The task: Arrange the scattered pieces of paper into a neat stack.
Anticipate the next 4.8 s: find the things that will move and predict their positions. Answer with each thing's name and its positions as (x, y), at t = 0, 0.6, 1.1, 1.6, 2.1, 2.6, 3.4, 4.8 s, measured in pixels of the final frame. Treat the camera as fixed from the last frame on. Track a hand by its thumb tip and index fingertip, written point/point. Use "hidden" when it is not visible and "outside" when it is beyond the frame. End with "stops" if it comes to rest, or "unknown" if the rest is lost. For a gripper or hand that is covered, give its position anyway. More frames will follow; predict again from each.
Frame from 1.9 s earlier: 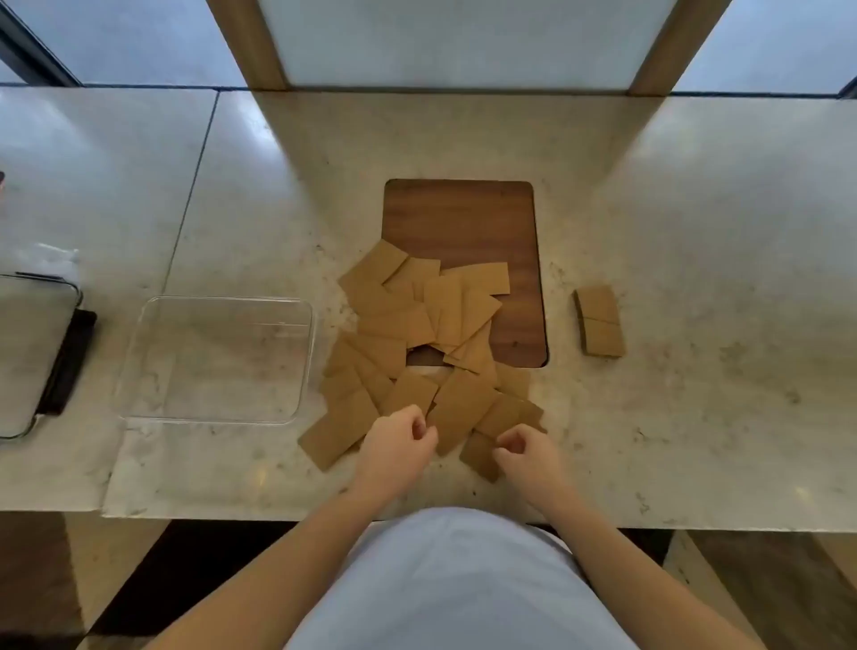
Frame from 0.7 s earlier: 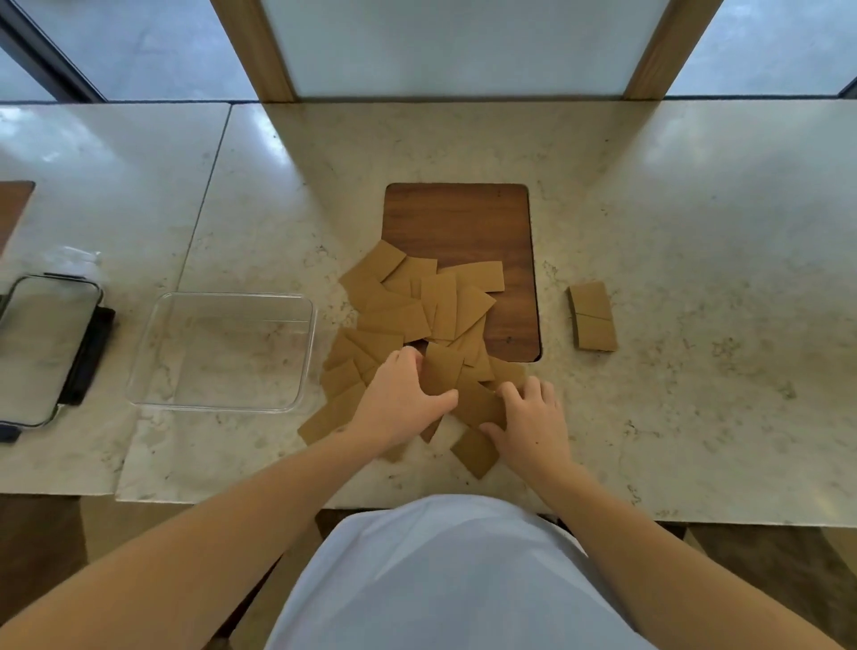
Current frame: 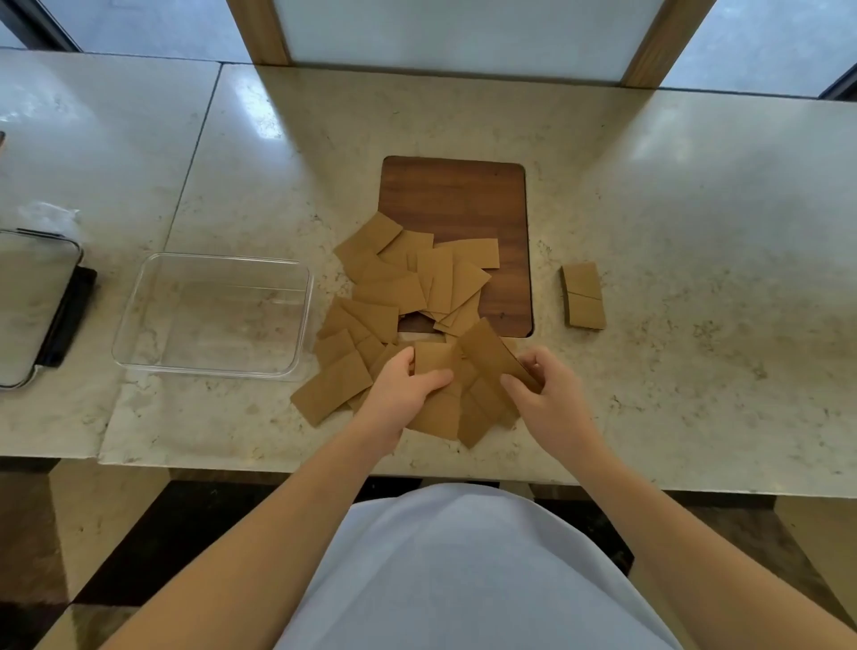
stack of brown paper pieces: (435, 389) (441, 407) (434, 401) (446, 394) (432, 395) (410, 375) (420, 390) (409, 397)
brown paper piece: (497, 357) (484, 392) (474, 377) (462, 408) (439, 384) hidden hidden hidden
brown paper piece: (474, 422) hidden hidden hidden hidden (470, 419) (489, 411) hidden
left hand: (452, 372)/(448, 357) (426, 342)/(484, 373) (425, 331)/(485, 372) (445, 335)/(503, 379) (440, 340)/(484, 360) (396, 322)/(440, 327) (405, 333)/(440, 343) (396, 342)/(426, 356)
right hand: (504, 375)/(503, 374) (491, 369)/(487, 384) (492, 388)/(483, 380) (473, 387)/(480, 357) (438, 341)/(438, 308) (472, 407)/(495, 379) (502, 376)/(500, 397) (480, 409)/(502, 378)

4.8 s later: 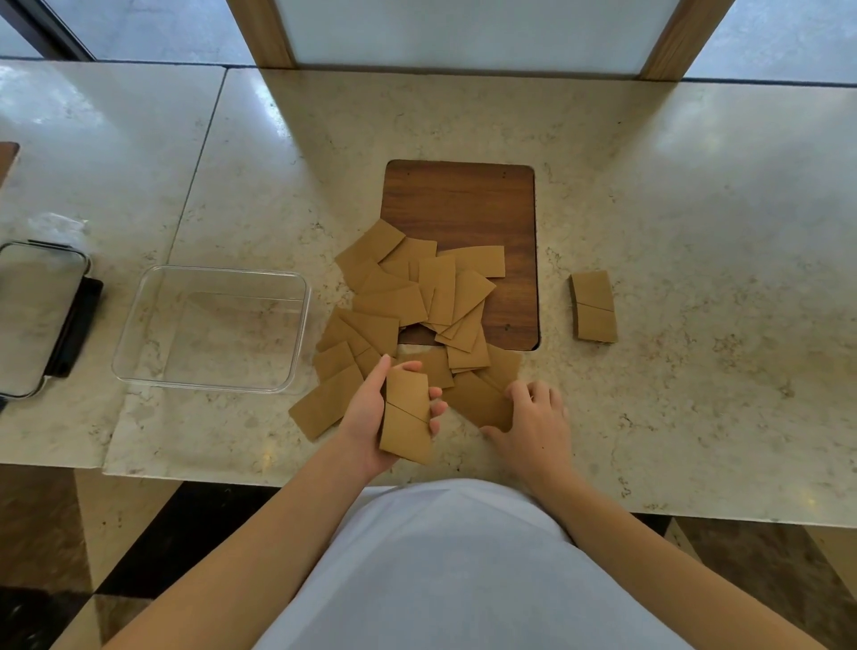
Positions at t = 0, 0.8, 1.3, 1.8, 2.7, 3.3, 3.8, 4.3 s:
stack of brown paper pieces: (406, 415) (417, 431) (415, 445) (408, 432) (410, 472) (405, 422) (402, 427) (408, 437)
brown paper piece: (481, 401) (482, 421) (427, 427) hidden hidden hidden hidden hidden
brown paper piece: hidden (483, 389) (484, 397) (485, 402) (451, 438) hidden hidden hidden
brown paper piece: hidden hidden hidden hidden hidden (484, 389) (480, 407) (495, 409)
left hand: (393, 358)/(425, 372) (415, 360)/(453, 382) (443, 377)/(468, 386) (419, 376)/(436, 386) (451, 395)/(483, 417) (412, 355)/(442, 367) (419, 379)/(432, 377) (428, 382)/(445, 396)
right hand: (482, 425)/(507, 394) (498, 436)/(491, 427) (442, 390)/(466, 382) (489, 431)/(520, 398) (451, 394)/(457, 382) (500, 388)/(523, 367) (495, 411)/(505, 413) (542, 397)/(538, 401)

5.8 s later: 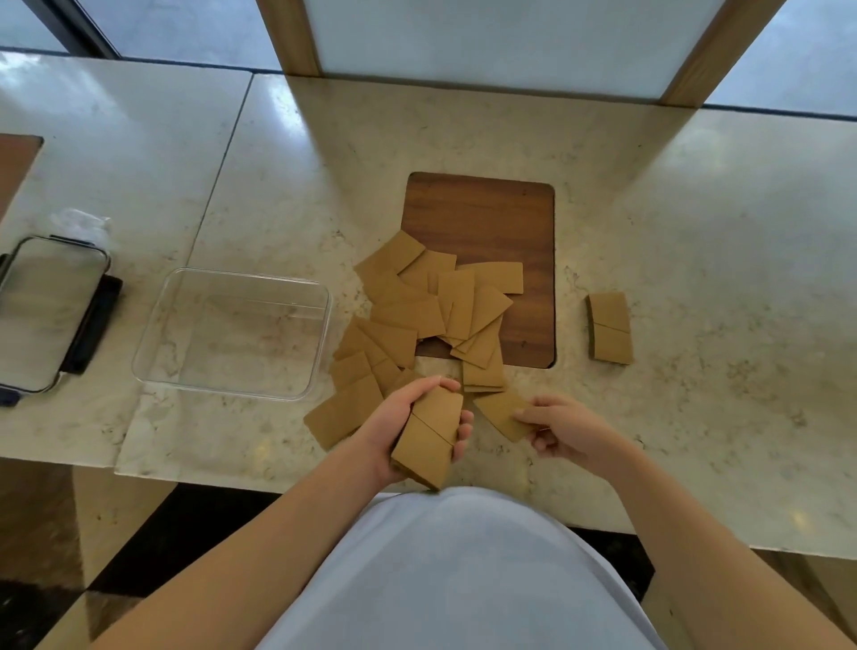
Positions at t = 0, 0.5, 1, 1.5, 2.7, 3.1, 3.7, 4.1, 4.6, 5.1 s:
stack of brown paper pieces: (427, 437) (438, 469) (430, 455) (421, 497) (361, 451) (380, 444) (389, 464) (354, 451) (358, 455) (368, 458)
brown paper piece: (505, 410) (502, 421) (492, 414) (447, 479) hidden hidden hidden hidden hidden hidden
brown paper piece: hidden hidden hidden hidden (458, 404) (421, 393) (406, 453) hidden hidden hidden
brown paper piece: hidden hidden hidden hidden (384, 400) (384, 400) (384, 400) (396, 404) (400, 400) (362, 442)
left hand: (450, 385)/(463, 394) (485, 412)/(490, 427) (447, 368)/(482, 420) (477, 473)/(487, 439) (373, 394)/(389, 401) (368, 371)/(407, 398) (408, 391)/(434, 407) (356, 390)/(376, 399) (379, 437)/(390, 411) (386, 413)/(405, 415)
right hand: (512, 416)/(516, 423) (499, 423)/(495, 437) (483, 392)/(478, 397) (414, 396)/(444, 380) (461, 400)/(462, 389) (433, 399)/(415, 386) (411, 401)/(435, 368) (411, 396)/(444, 379) (424, 403)/(438, 397) (392, 415)/(395, 405)

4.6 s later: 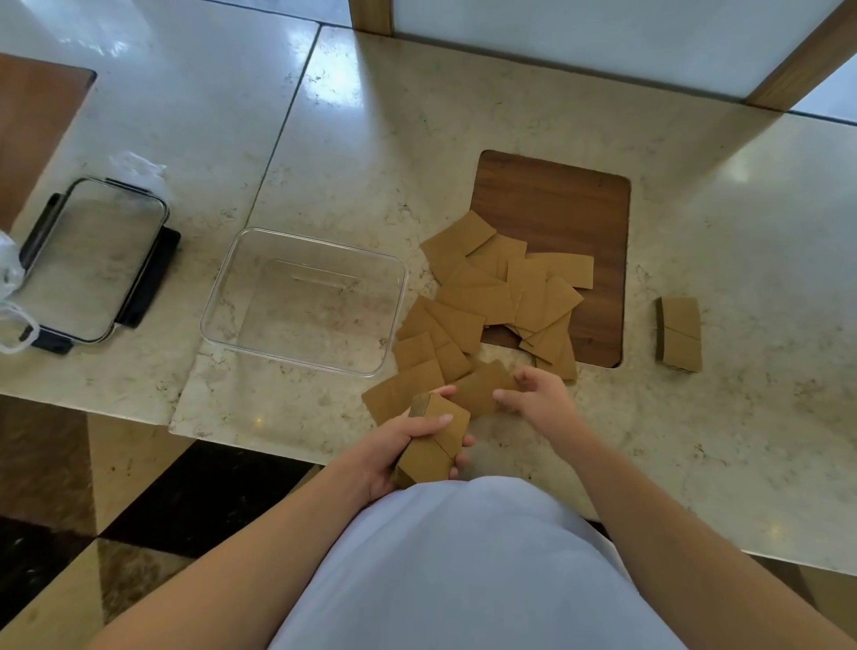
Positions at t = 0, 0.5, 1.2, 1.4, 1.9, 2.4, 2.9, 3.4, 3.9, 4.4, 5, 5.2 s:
stack of brown paper pieces: (431, 440) (441, 444) (365, 476) (347, 486) (385, 460) (431, 452) (461, 455) (426, 437) (403, 427) (452, 432) (478, 445) (477, 446)
brown paper piece: (481, 389) (461, 429) hidden hidden hidden hidden hidden hidden hidden hidden hidden hidden
brown paper piece: (400, 391) (400, 391) (400, 399) (399, 402) (458, 412) (498, 455) (479, 424) hidden hidden hidden hidden hidden
brown paper piece: hidden hidden hidden hidden (450, 369) (450, 369) (454, 373) (459, 378) (460, 396) (526, 377) (524, 384) (522, 386)
left hand: (459, 424)/(462, 398) (468, 400)/(477, 403) (368, 442)/(374, 422) (332, 431)/(354, 422) (396, 407)/(409, 404) (467, 407)/(462, 395) (511, 439)/(499, 385) (446, 399)/(451, 381) (411, 372)/(416, 385) (476, 381)/(470, 385) (502, 409)/(502, 391) (502, 408)/(500, 390)
right hand: (490, 393)/(502, 387) (469, 403)/(469, 393) (408, 406)/(447, 384) (406, 408)/(443, 392) (460, 429)/(476, 420) (515, 458)/(534, 461) (508, 371)/(493, 439) (458, 400)/(482, 369) (459, 405)/(474, 395) (535, 393)/(525, 382) (526, 387)/(550, 356) (523, 390)/(550, 375)

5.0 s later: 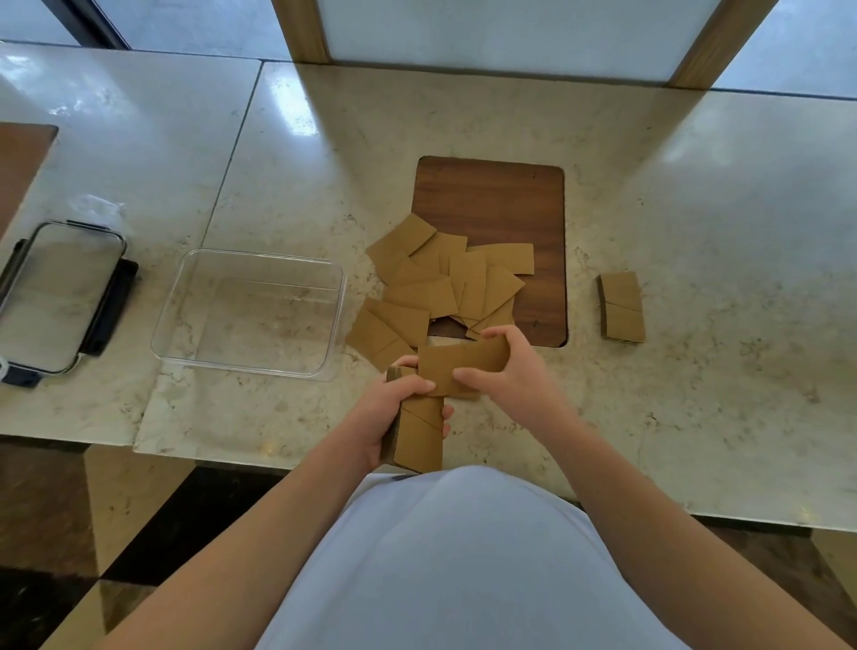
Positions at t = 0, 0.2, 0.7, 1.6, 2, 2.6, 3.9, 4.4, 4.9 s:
stack of brown paper pieces: (415, 426) (414, 427) (419, 416) (413, 436) (394, 428) (393, 422) (360, 405) (379, 409) (411, 401)
brown paper piece: (462, 366) (461, 368) (458, 366) (425, 418) hidden hidden hidden hidden hidden
brown paper piece: (424, 379) (424, 379) (424, 379) (424, 379) (437, 371) (472, 388) hidden hidden hidden
brown paper piece: (379, 339) (379, 339) (379, 339) (379, 339) (379, 339) (379, 339) (381, 338) (406, 340) (431, 371)
left hand: (436, 390)/(434, 373) (436, 389)/(433, 372) (437, 376)/(428, 355) (446, 417)/(465, 415) (414, 417)/(424, 387) (406, 366)/(420, 376) (335, 356)/(366, 362) (356, 352)/(400, 366) (402, 333)/(441, 349)
right hand: (455, 366)/(480, 336) (453, 370)/(482, 354) (448, 365)/(477, 363) (417, 398)/(420, 381) (437, 385)/(461, 360) (469, 396)/(472, 386) (381, 363)/(410, 344) (425, 352)/(419, 345) (404, 358)/(419, 335)

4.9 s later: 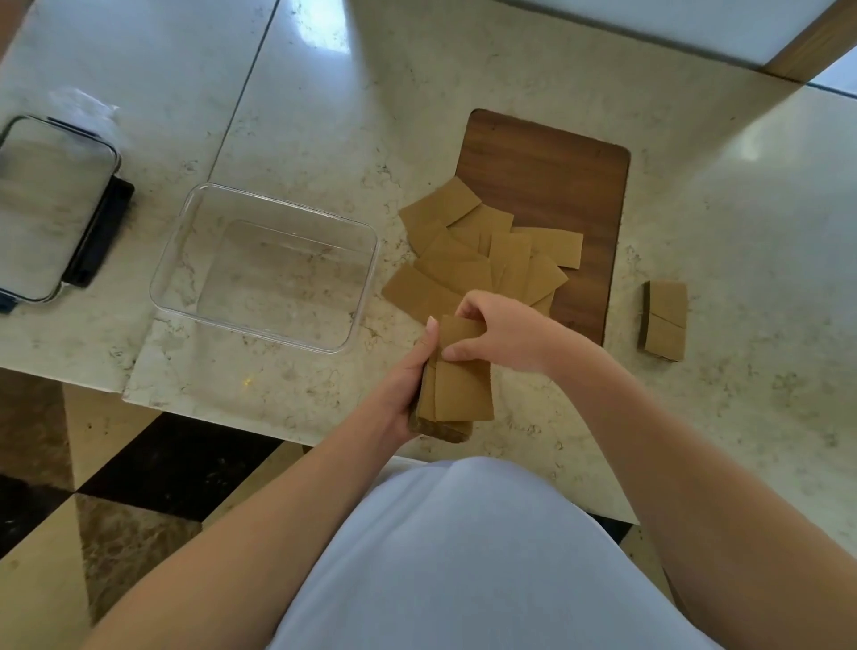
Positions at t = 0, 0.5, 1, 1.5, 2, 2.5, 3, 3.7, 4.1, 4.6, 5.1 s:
stack of brown paper pieces: (439, 399) (440, 395) (445, 385) (422, 349) (401, 369) (406, 377) (424, 397) (431, 401) (438, 381) (431, 374) (420, 367)
brown paper piece: (463, 369) (451, 345) (473, 332) (431, 334) hidden hidden hidden hidden hidden hidden hidden
brown paper piece: (419, 293) (419, 293) (419, 293) (419, 293) (419, 293) (427, 291) (478, 323) (527, 331) (471, 353) (457, 353) hidden
left hand: (441, 325)/(477, 345) (429, 312)/(472, 337) (443, 316)/(467, 331) (439, 312)/(433, 295) (400, 322)/(418, 319) (408, 328)/(427, 326) (446, 351)/(449, 346) (450, 354)/(449, 345) (479, 344)/(458, 312) (468, 347)/(454, 316) (405, 314)/(431, 320)
right hand: (439, 353)/(456, 327) (452, 317)/(462, 319) (496, 326)/(497, 342) (444, 373)/(438, 395) (444, 307)/(467, 288) (437, 306)/(463, 327) (478, 330)/(490, 330) (522, 345)/(521, 336) (482, 383)/(474, 405) (465, 383)/(460, 439) (454, 299)/(459, 259)

